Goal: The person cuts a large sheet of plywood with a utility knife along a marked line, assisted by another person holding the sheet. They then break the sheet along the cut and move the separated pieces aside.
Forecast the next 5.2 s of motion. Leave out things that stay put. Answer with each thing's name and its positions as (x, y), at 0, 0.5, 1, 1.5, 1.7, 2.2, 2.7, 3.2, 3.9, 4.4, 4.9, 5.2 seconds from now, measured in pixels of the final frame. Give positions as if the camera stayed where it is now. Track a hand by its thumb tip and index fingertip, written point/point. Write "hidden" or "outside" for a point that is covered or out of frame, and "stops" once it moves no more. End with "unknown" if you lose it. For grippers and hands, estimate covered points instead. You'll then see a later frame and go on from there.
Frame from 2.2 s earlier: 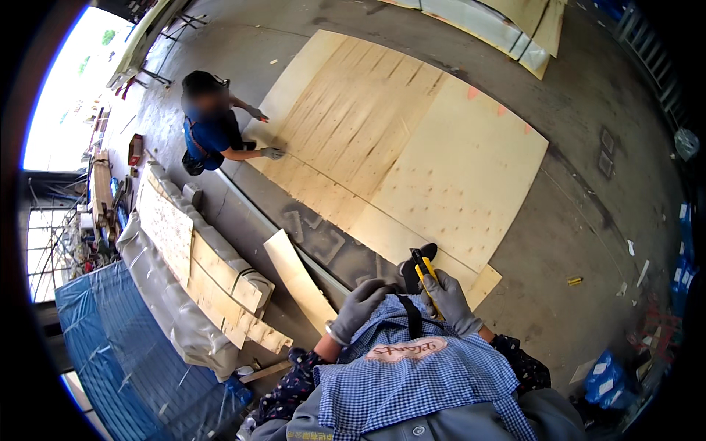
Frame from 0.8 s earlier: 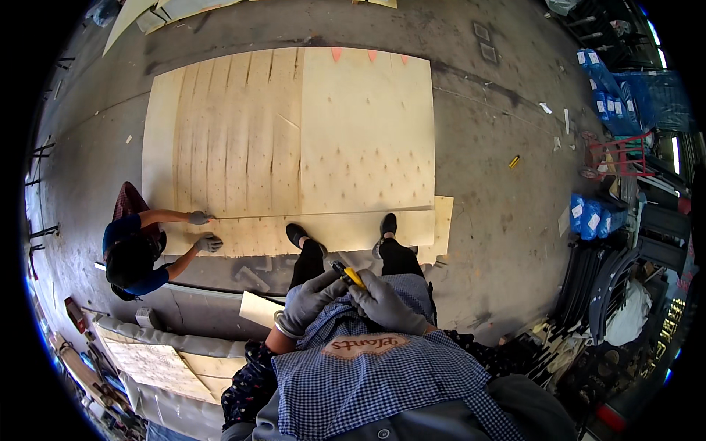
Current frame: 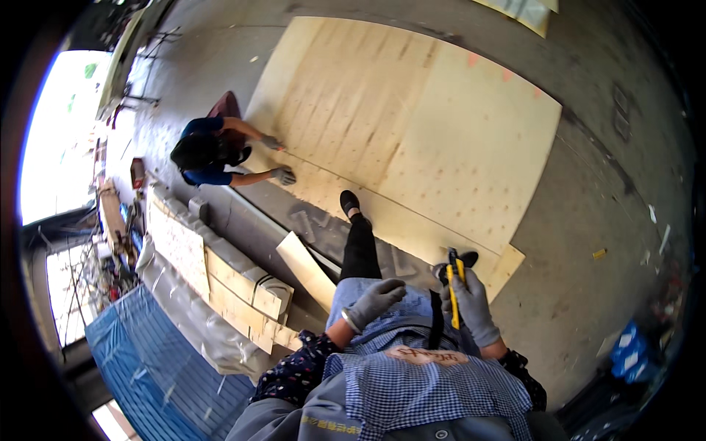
yellow utility knife: (456, 281) (381, 194) (330, 169) (307, 164) (304, 163) (307, 167) (329, 176) (343, 183) (368, 196) (385, 205) (395, 211) (393, 212)
left hand: (404, 291)/(405, 286) (382, 226)/(380, 230) (383, 209)/(386, 209) (371, 190)/(383, 182) (369, 185)/(380, 178) (368, 187)/(378, 181) (370, 196)/(379, 191) (385, 207)/(390, 207) (396, 227)/(394, 224) (395, 235)/(395, 230) stops
right hand: (455, 278)/(450, 277) (379, 200)/(386, 197) (330, 174)/(335, 170) (308, 167)/(311, 164) (306, 166)/(309, 163) (312, 171)/(312, 167) (334, 181)/(334, 177) (347, 187)/(347, 185) (374, 200)/(374, 197) (392, 210)/(391, 207) (402, 217)/(401, 214) (399, 218)/(399, 213)

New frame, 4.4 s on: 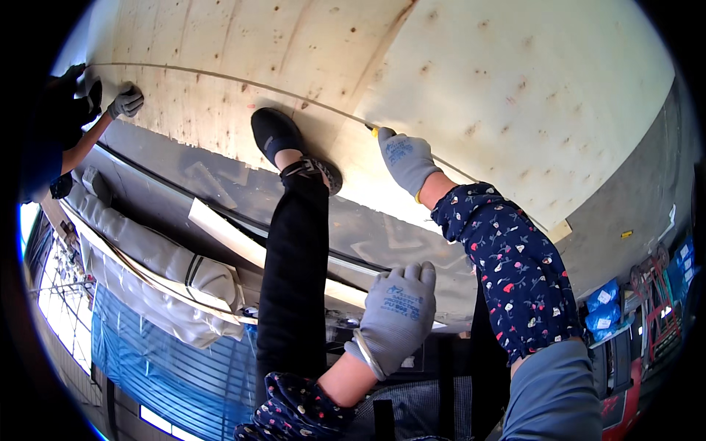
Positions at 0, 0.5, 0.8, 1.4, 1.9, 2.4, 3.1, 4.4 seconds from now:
yellow utility knife: (376, 132) (397, 145) (393, 145) (403, 141) (389, 134) (357, 124) (391, 141) (400, 156)
left hand: (426, 294)/(424, 269) (418, 283)/(417, 259) (419, 281)/(419, 258) (472, 312)/(470, 292) (481, 325)/(476, 307) (492, 331)/(483, 319) (488, 314)/(480, 298) (419, 199)/(415, 190)
right hand: (394, 148)/(392, 138) (414, 160)/(413, 151) (406, 159)/(407, 148) (414, 153)/(415, 147) (406, 149)/(405, 141) (373, 139)/(371, 128) (405, 154)/(403, 144) (411, 167)/(413, 159)

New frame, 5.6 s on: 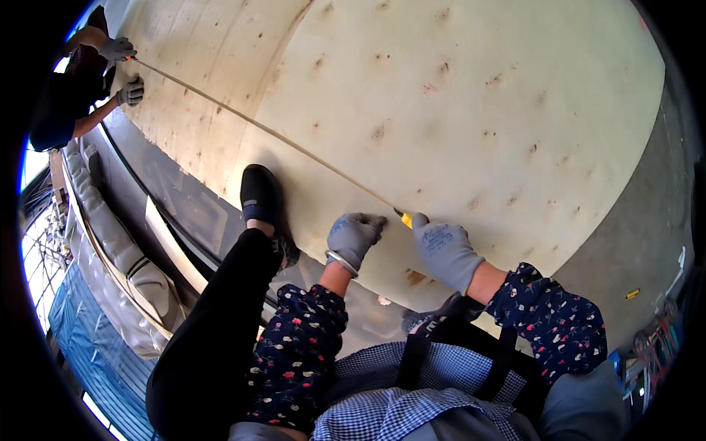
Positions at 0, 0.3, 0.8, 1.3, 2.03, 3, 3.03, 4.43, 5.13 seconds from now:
yellow utility knife: (407, 220) (427, 232) (416, 232) (425, 241) (466, 266) (478, 276) (479, 277) (515, 305) (482, 275)
left hand: (383, 220)/(377, 229) (384, 219)/(380, 233) (411, 238)/(404, 248) (405, 234)/(400, 244) (406, 237)/(402, 245) (445, 264)/(437, 268) (445, 264)/(436, 268) (444, 264)/(436, 273) (454, 265)/(445, 270)
right hand: (426, 241)/(426, 228) (444, 251)/(448, 237) (431, 248)/(434, 232) (440, 257)/(443, 245) (479, 278)/(482, 268) (488, 285)/(492, 280) (490, 286)/(494, 281) (526, 316)/(528, 309) (488, 285)/(495, 280)

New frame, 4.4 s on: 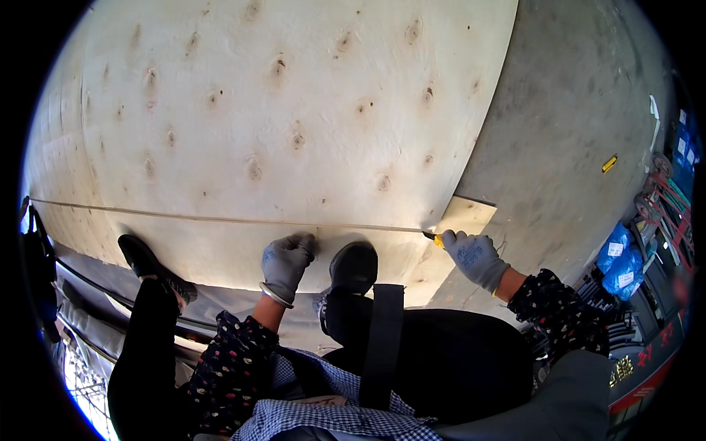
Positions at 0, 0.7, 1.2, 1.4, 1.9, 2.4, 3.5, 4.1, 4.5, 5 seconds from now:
yellow utility knife: (439, 240) (356, 231) (336, 228) (341, 230) (379, 235) (413, 238) (442, 237) (435, 239) (484, 245) (432, 241)
left hand: (309, 236)/(310, 247) (318, 233)/(319, 240) (318, 232)/(319, 239) (317, 233)/(317, 242) (312, 235)/(313, 247) (310, 236)/(312, 247) (319, 234)/(319, 246) (338, 238)/(331, 251) stops
right hand: (460, 249)/(458, 239) (369, 238)/(376, 230) (356, 235)/(356, 226) (362, 233)/(362, 225) (400, 239)/(401, 228) (431, 243)/(432, 235) (455, 240)/(454, 233) (437, 242)/(448, 236) (475, 250)/(485, 245) (437, 243)/(446, 237)

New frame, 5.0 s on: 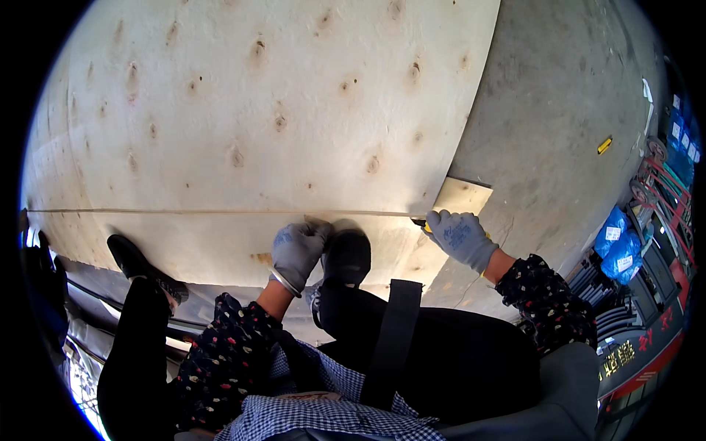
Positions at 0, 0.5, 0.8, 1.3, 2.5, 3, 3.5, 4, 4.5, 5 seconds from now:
yellow utility knife: (427, 227) (422, 224) (429, 223) (412, 201) (364, 160) (87, 186) (71, 201) (67, 201) (68, 199) (83, 201)
left hand: (327, 225)/(321, 241) (324, 227)/(321, 237) (325, 227)/(321, 235) (339, 228)/(339, 228) (118, 219)/(105, 221) (108, 220)/(96, 225) stops
right hand: (432, 228)/(441, 222) (434, 225)/(438, 220) (440, 224)/(443, 219) (407, 209)/(415, 198) (355, 174)/(363, 160) (89, 194)/(89, 180) (74, 206)/(73, 193) (69, 206)/(69, 193) (73, 203)/(72, 192) (89, 207)/(87, 195)

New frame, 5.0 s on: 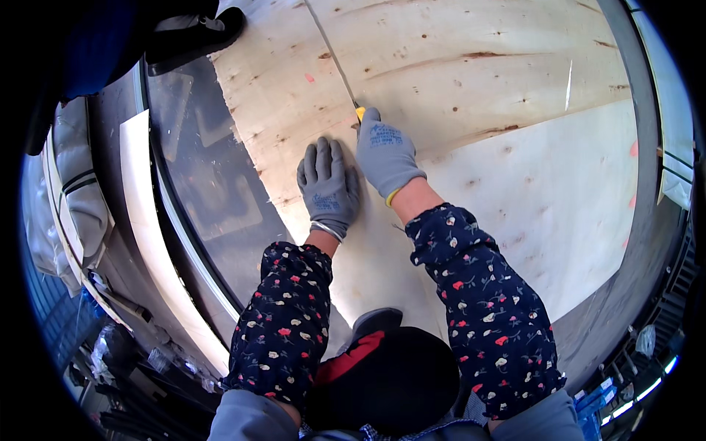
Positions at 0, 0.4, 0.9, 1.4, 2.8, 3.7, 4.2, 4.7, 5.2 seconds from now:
yellow utility knife: (361, 114) (381, 163) (386, 186) (391, 213) (405, 274) (428, 322) (426, 321) (425, 320) (432, 337)
left hand: (349, 169)/(332, 142) (348, 165)/(332, 139) (351, 170)/(336, 144) (371, 214)/(361, 190) (386, 263)/(381, 227) (390, 260)/(384, 224) (396, 299)/(406, 264) stops
right hand: (360, 132)/(373, 125) (385, 185)/(395, 175) (389, 212)/(399, 199) (391, 238)/(400, 224) (405, 289)/(411, 279) (429, 337)/(433, 330) (427, 334)/(433, 328) (427, 332)/(431, 326) (435, 348)/(437, 344)

